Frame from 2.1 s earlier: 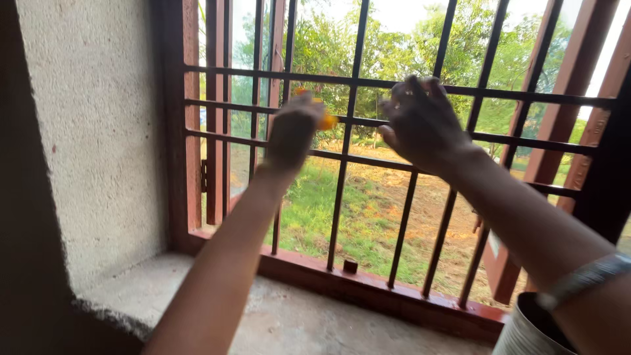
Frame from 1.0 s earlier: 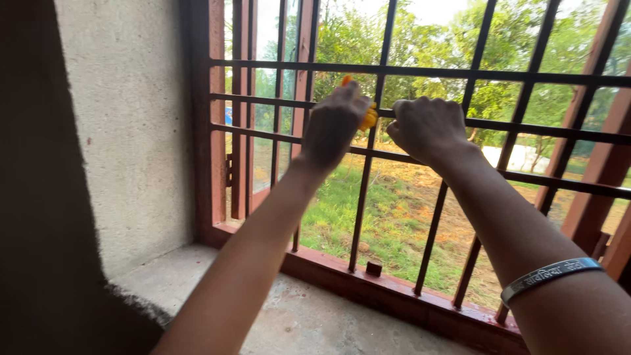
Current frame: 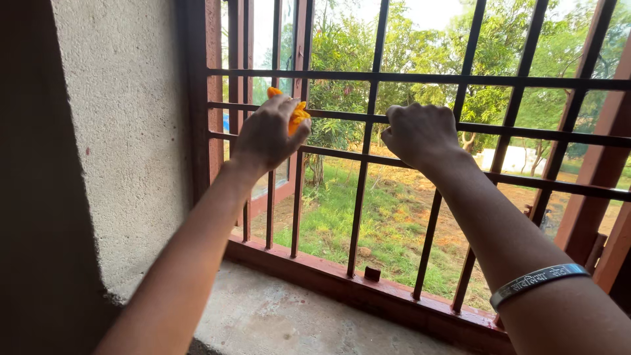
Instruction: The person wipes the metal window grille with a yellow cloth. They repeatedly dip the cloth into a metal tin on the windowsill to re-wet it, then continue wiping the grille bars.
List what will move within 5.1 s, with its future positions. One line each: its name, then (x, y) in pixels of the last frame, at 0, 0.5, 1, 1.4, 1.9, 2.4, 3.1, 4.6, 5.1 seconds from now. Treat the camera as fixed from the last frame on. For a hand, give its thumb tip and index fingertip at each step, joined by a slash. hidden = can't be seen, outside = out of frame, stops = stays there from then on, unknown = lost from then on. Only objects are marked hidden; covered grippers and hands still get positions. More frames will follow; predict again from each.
yellow cloth: (294, 114) (283, 114) (259, 119) (281, 130) (294, 143) (335, 151) (303, 188) (303, 251) (331, 235)
left hand: (305, 121)/(292, 106) (287, 113)/(287, 108) (259, 130)/(260, 119) (282, 138)/(280, 127) (303, 148)/(297, 136) (338, 155)/(332, 143) (310, 192)/(292, 178) (298, 242)/(286, 240) (345, 216)/(339, 222)
right hand: (387, 132)/(402, 137) (387, 132)/(400, 138) (386, 133)/(404, 136) (384, 134)/(402, 136) (385, 132)/(401, 137) (385, 133)/(402, 136) (386, 132)/(401, 135) (390, 145)/(401, 124) (339, 234)/(331, 216)

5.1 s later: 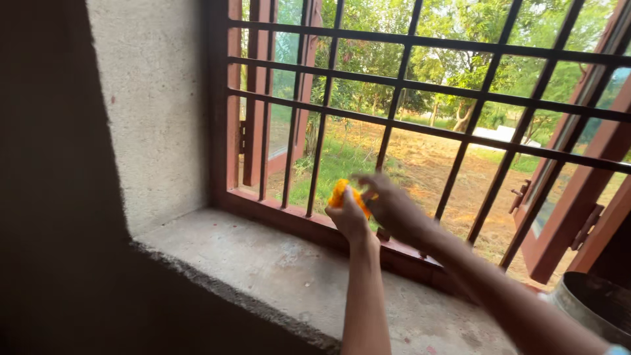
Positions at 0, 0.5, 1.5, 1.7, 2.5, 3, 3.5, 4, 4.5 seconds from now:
yellow cloth: (345, 197) (316, 196) (323, 227) (316, 210) (326, 231) (414, 192) (422, 186) (362, 164) (374, 154)
left hand: (361, 180)/(352, 186) (320, 189)/(316, 194) (305, 207)/(304, 212) (305, 207)/(306, 212) (319, 212)/(309, 213) (409, 200)/(387, 182) (408, 182)/(410, 178) (364, 157)/(363, 158) (379, 157)/(378, 158)
right hand: (359, 194)/(350, 178) (323, 220)/(324, 219) (332, 225)/(335, 222) (320, 219)/(323, 218) (340, 226)/(340, 224) (418, 174)/(419, 162) (439, 189)/(429, 173) (448, 175)/(465, 165) (438, 148)/(444, 171)

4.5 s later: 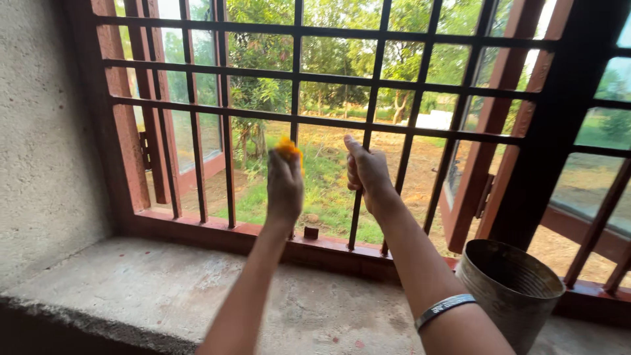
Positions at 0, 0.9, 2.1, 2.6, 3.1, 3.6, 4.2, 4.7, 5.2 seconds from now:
yellow cloth: (288, 152) (295, 172) (294, 130) (275, 181) (369, 177) (368, 203) (359, 182) (352, 210) (358, 208)
left hand: (293, 155)/(294, 155) (302, 171)/(300, 171) (302, 131)/(293, 129) (290, 183)/(280, 184) (361, 173)/(367, 173) (360, 184)/(363, 175) (359, 215)/(359, 211) (356, 231)/(356, 224) (362, 235)/(359, 228)
right hand: (349, 140)/(357, 162) (352, 145)/(359, 166) (350, 144)/(357, 164) (346, 157)/(346, 167) (381, 169)/(365, 173) (373, 179)/(364, 180) (360, 178)/(365, 180) (349, 204)/(358, 201) (355, 199)/(364, 193)

